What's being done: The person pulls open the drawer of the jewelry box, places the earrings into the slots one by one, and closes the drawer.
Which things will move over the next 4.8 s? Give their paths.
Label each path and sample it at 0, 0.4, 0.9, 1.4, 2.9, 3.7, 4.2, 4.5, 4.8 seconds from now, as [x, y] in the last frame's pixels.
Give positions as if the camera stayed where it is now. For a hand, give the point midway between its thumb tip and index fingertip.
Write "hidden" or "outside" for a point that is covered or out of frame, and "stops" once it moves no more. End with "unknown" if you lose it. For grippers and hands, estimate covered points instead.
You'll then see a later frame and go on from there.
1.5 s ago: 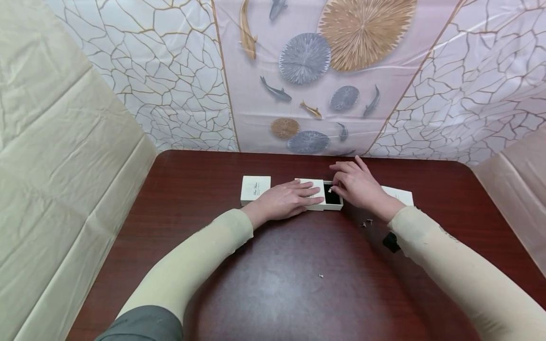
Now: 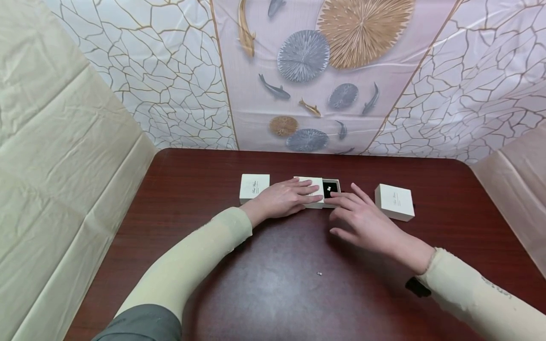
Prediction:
right hand: [336, 225] [332, 243] [327, 266] [323, 271] [319, 264] [321, 257] [327, 249] [329, 242] [333, 232]

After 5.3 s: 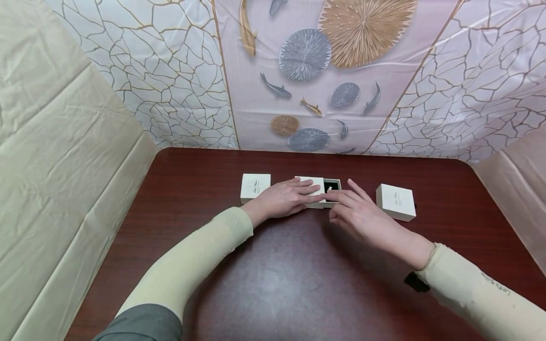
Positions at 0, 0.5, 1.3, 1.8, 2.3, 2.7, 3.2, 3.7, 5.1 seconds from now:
right hand: [338, 219] [339, 207] [339, 192] [338, 192] [337, 194] [336, 194] [336, 195] [339, 194] [348, 191]

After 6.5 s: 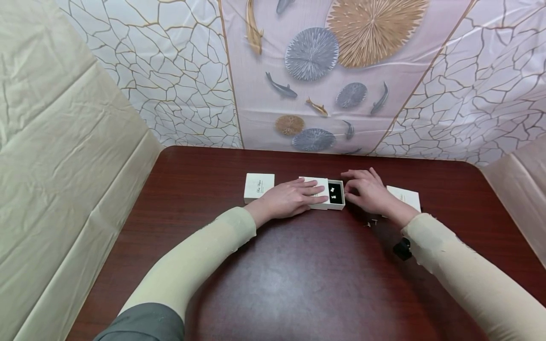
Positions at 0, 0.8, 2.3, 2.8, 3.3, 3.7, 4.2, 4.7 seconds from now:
white jewelry box with drawer: [407, 197] [407, 197] [407, 197] [407, 197] [407, 197] [407, 197] [412, 210] [411, 208]
right hand: [351, 196] [347, 196] [337, 195] [336, 195] [350, 194] [369, 194] [393, 199] [401, 206]

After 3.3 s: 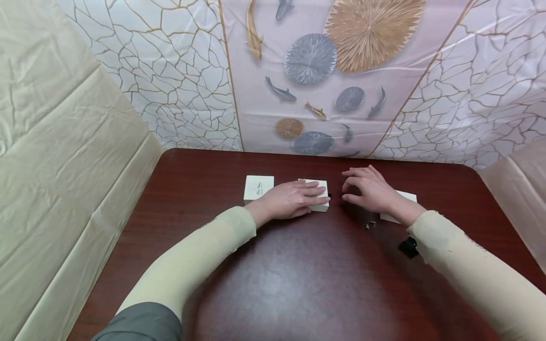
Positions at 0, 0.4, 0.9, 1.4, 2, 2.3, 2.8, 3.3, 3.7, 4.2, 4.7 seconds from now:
white jewelry box with drawer: [406, 198] [406, 198] [405, 211] [406, 209] [398, 204] [389, 201] [375, 198] [366, 198] [361, 199] stops
left hand: [323, 205] [321, 205] [315, 210] [309, 222] [302, 236] [301, 239] unknown
right hand: [349, 196] [367, 196] [391, 201] [399, 208] [394, 205] [385, 202] [372, 200] [364, 200] [360, 200] [361, 199] [380, 200]

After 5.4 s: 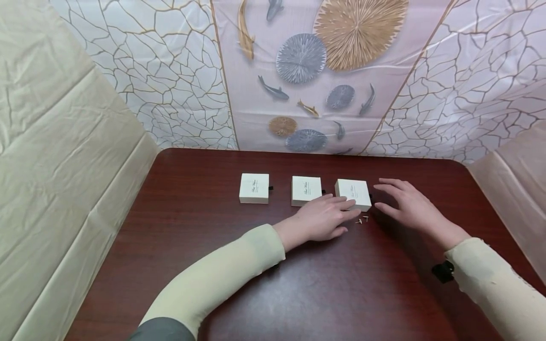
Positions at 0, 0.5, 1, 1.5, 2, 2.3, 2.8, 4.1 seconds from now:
left hand: [358, 220] [364, 212] [366, 208] [367, 207] [366, 202] stops

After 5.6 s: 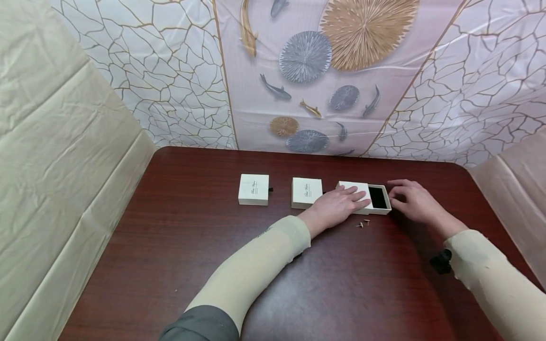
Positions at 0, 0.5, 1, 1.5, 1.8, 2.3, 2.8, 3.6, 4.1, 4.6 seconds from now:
small gold stud earring: [361, 224] [361, 224] [361, 224] [361, 224] [361, 224] [361, 224] [363, 227] [365, 230] [368, 227] [379, 215]
right hand: [394, 201] [396, 201] [399, 205] [388, 213] [382, 221] [372, 227] [370, 225] [372, 227] [374, 227] [384, 213]

